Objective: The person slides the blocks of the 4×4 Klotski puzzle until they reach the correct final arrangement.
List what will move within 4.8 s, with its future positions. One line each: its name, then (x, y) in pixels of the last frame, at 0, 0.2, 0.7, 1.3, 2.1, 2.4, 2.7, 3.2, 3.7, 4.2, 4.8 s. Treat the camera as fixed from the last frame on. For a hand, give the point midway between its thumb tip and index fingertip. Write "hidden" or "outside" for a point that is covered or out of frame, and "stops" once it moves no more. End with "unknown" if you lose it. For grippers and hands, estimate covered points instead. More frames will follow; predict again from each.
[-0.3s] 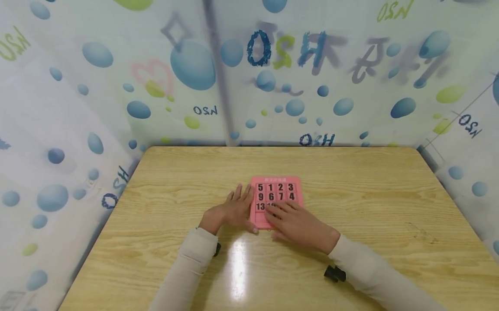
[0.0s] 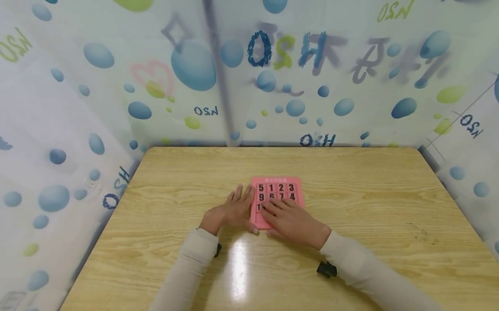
pink number 13 tile: (260, 207) (261, 208) (261, 211) (262, 215) stops
pink number 9 tile: (261, 197) (261, 197) (261, 197) (261, 197) (262, 198) (262, 199) (262, 202) (262, 206) stops
right hand: (259, 222) (258, 222) (258, 224) (259, 229) (258, 211) (258, 212) (257, 216) (257, 219) (256, 211) unknown

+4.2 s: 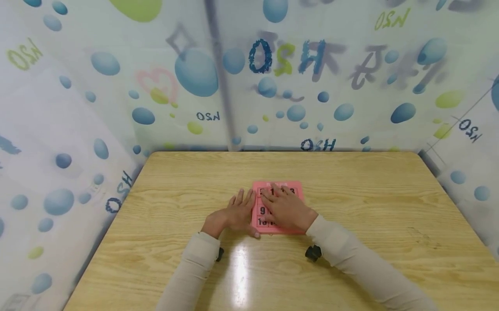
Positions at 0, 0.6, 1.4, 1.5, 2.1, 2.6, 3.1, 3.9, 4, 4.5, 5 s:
pink number 1 tile: (272, 192) (272, 192) (272, 192) (272, 192) (265, 192) stops
pink number 2 tile: (282, 191) (282, 191) (282, 191) (282, 191) hidden hidden (281, 192) (278, 191) (277, 191) (272, 191) (272, 191)

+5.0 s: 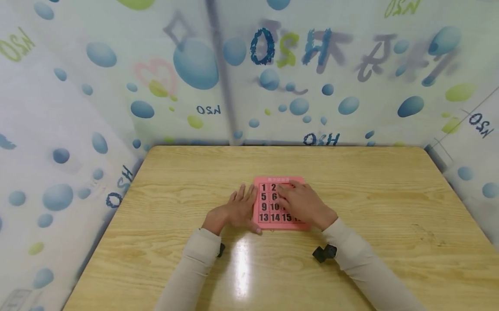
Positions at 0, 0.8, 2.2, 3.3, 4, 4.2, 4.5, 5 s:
pink number 3 tile: hidden (294, 188) (284, 188) stops
right hand: (273, 194) (290, 194) (286, 195) (291, 199) (292, 200) (293, 211) stops

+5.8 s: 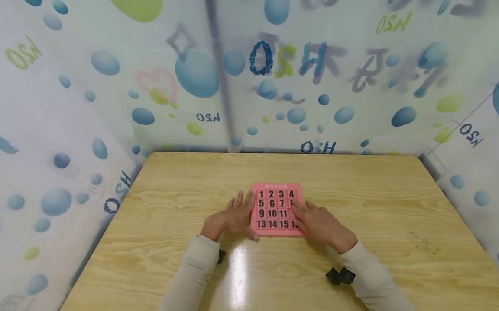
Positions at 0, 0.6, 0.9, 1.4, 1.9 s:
right hand: (288, 214) (290, 213) (291, 213) (292, 223) (295, 237)

